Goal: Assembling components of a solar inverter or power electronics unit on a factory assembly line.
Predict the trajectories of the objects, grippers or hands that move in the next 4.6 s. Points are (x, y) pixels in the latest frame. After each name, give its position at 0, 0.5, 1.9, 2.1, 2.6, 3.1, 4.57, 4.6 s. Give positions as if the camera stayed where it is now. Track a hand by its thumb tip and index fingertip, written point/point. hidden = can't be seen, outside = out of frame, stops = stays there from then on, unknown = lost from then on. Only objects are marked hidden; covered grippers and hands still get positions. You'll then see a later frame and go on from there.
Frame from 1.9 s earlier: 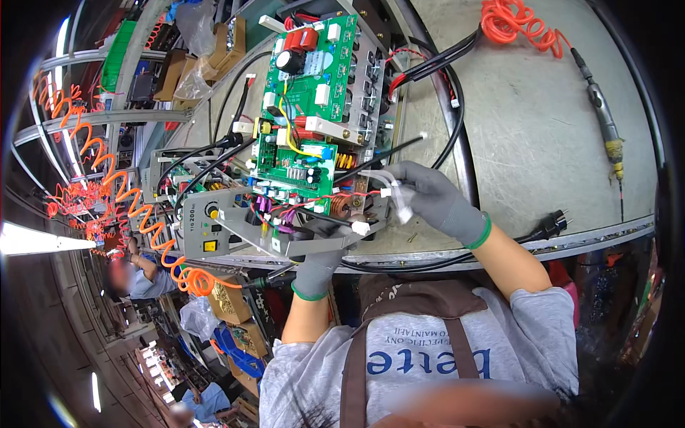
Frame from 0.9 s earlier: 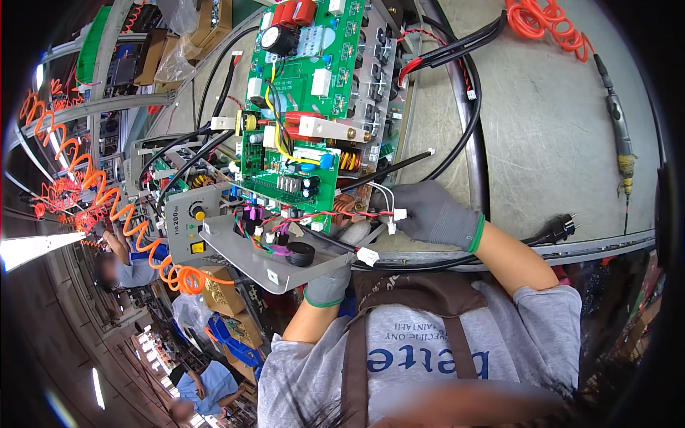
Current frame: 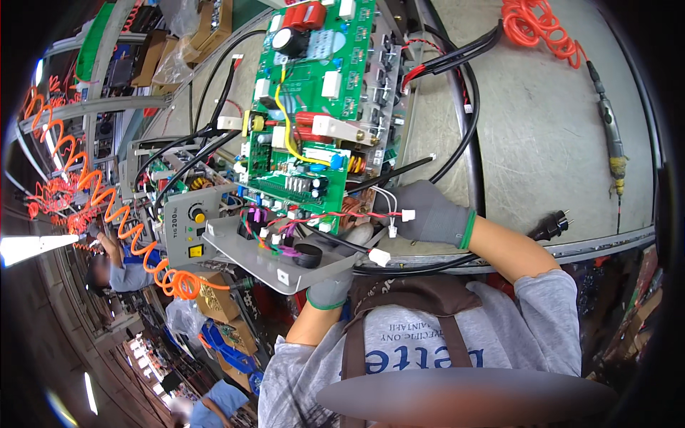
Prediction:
open TIG 200 inverter unit with green circuit boards: (312, 128) (308, 136) (349, 117) (350, 110) (353, 108) (327, 119) (298, 149) (300, 148)
left hand: (360, 225)/(356, 215) (342, 229)/(337, 212) (367, 229)/(348, 201) (367, 229)/(349, 195) (365, 232)/(347, 196) (355, 223)/(354, 216) (345, 234)/(329, 213) (345, 234)/(329, 214)
right hand: (385, 220)/(383, 211) (377, 210)/(378, 202) (385, 197)/(371, 180) (393, 188)/(377, 179) (385, 188)/(383, 178) (380, 202)/(371, 196) (386, 223)/(381, 209) (387, 224)/(383, 211)

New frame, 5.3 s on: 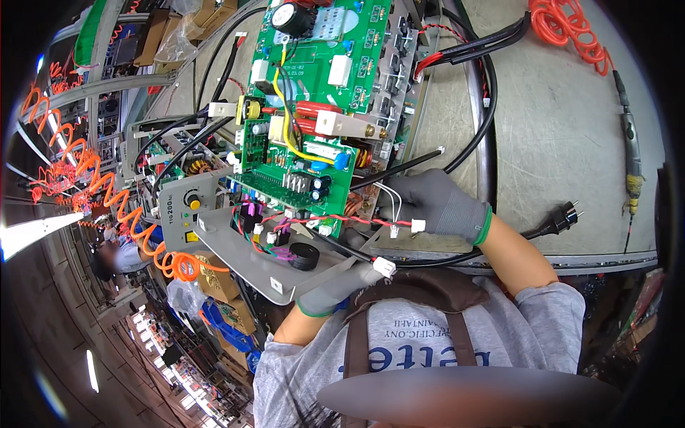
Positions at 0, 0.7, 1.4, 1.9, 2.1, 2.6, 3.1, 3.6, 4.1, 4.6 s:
open TIG 200 inverter unit with green circuit boards: (312, 128) (325, 121) (333, 118) (340, 116) (339, 115) (341, 113) (344, 115) (340, 115) (347, 117) (329, 124)
left hand: (386, 261)/(374, 237) (386, 229)/(378, 213) (391, 225)/(382, 218) (393, 225)/(384, 217) (393, 227)/(384, 221) (393, 227)/(380, 214) (390, 224)/(386, 218) (394, 228)/(390, 215) (391, 233)/(384, 214) (386, 230)/(376, 211)
right hand: (391, 210)/(387, 198) (390, 213)/(392, 196) (383, 210)/(391, 193) (384, 203)/(389, 183) (385, 206)/(397, 192) (377, 210)/(389, 188) (397, 202)/(397, 188) (402, 215)/(398, 200) (413, 215)/(412, 202) (387, 213)/(393, 194)

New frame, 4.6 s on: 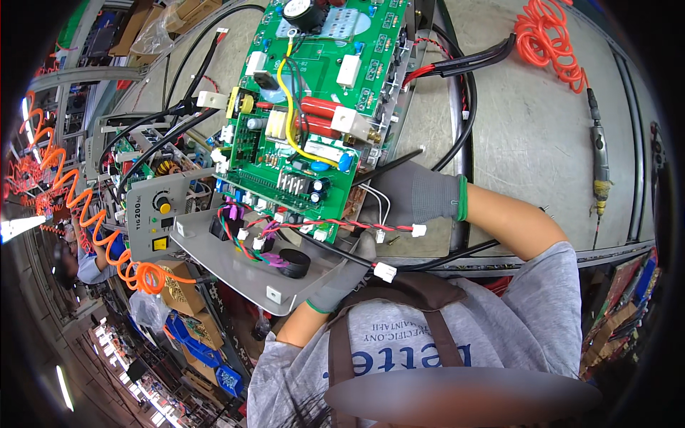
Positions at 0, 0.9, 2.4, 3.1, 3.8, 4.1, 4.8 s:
left hand: (364, 237)/(354, 217) (367, 231)/(353, 222) (362, 236)/(358, 232) (361, 245)/(352, 228) (367, 242)/(355, 213) (357, 241)/(353, 205) (360, 244)/(352, 204)
right hand: (365, 219)/(369, 200) (369, 215)/(370, 196) (356, 214)/(369, 195) (359, 208)/(376, 214) (355, 211)/(381, 224) (354, 214)/(378, 218) (354, 210)/(371, 208)

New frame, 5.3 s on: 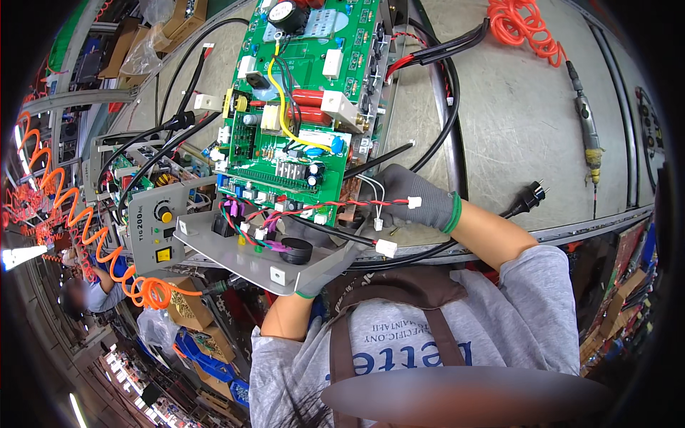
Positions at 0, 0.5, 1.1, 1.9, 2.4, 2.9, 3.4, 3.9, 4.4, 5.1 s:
open TIG 200 inverter unit with green circuit boards: (301, 122) (302, 119) (302, 118) (281, 156) (270, 185) (270, 185) (270, 185) (286, 136) (281, 117) (282, 117)
black pneumatic angle wrench: (238, 281) (238, 281) (238, 281) (238, 281) (265, 252) (238, 288) (405, 368) (469, 236) (435, 210) (419, 213)
left hand: (358, 233)/(354, 207) (373, 231)/(359, 209) (370, 228)/(358, 209) (340, 223)/(318, 200) (290, 248)/(277, 238) (269, 271)/(266, 274) (391, 338)/(401, 308) (338, 239)/(306, 219) (339, 226)/(316, 202) (348, 227)/(319, 208)
right hand: (355, 203)/(374, 217) (356, 206)/(370, 210) (357, 207)/(372, 217) (366, 188)/(360, 190) (428, 212)/(418, 194) (372, 322)/(351, 312) (440, 346)/(434, 328) (462, 253)/(479, 225) (424, 228)/(444, 209) (427, 240)/(440, 216)

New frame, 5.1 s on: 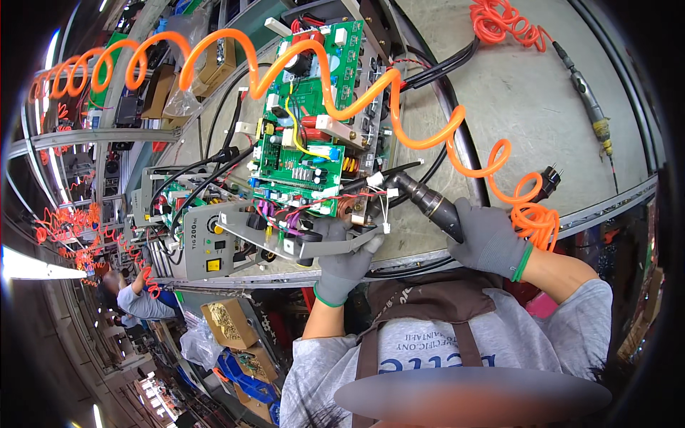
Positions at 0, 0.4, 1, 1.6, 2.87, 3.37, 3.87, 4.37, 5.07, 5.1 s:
black pneumatic angle wrench: (443, 214) (442, 219) (439, 215) (434, 208) (327, 330) (276, 323) (265, 295) (270, 286) hidden hidden
left hand: (382, 237)/(354, 220) (383, 237)/(355, 224) (386, 234)/(357, 220) (387, 232)/(358, 220) (371, 339)/(339, 311) (285, 312)/(271, 311) (273, 282)/(257, 282) (280, 275)/(278, 278) (256, 242)/(246, 253) (251, 241)/(245, 252)
right hand: (456, 241)/(466, 217) (456, 245)/(464, 220) (456, 242)/(463, 215) (454, 236)/(458, 208) (407, 377)/(386, 387) (398, 271)/(395, 260) (397, 268)/(384, 267) (390, 263)/(388, 256) (442, 222)/(426, 213) (459, 204)/(443, 193)

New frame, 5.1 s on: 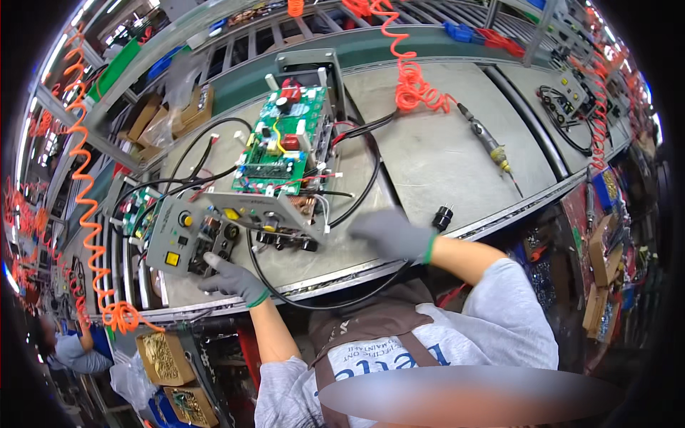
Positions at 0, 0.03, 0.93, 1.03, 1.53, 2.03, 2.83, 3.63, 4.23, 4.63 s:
open TIG 200 inverter unit with green circuit boards: (287, 155) (287, 155) (282, 150) (278, 153) (279, 148) (280, 149) (290, 168) (442, 129) (441, 114) (441, 114)
slim pneumatic screwdriver with yellow tape: (485, 139) (485, 139) (493, 155) (493, 155) (498, 151) (502, 175) (512, 177) (499, 186) (506, 176) (519, 176)
left hand: (210, 252)/(195, 269) (206, 250)/(194, 269) (296, 227)/(264, 214) (288, 229)/(264, 215) (281, 227)/(251, 219) (368, 68)/(355, 47) (369, 65)/(363, 64) (528, 90)/(516, 87) (324, 204)/(291, 197) (328, 204)/(293, 199)
right hand: (373, 238)/(360, 232) (386, 222)/(373, 212) (495, 166)/(485, 154) (497, 166)/(488, 154) (496, 166)/(491, 152) (499, 189)/(495, 171) (511, 188)/(508, 174) (492, 194)/(493, 181) (506, 184)/(508, 171) (519, 184)/(519, 169)

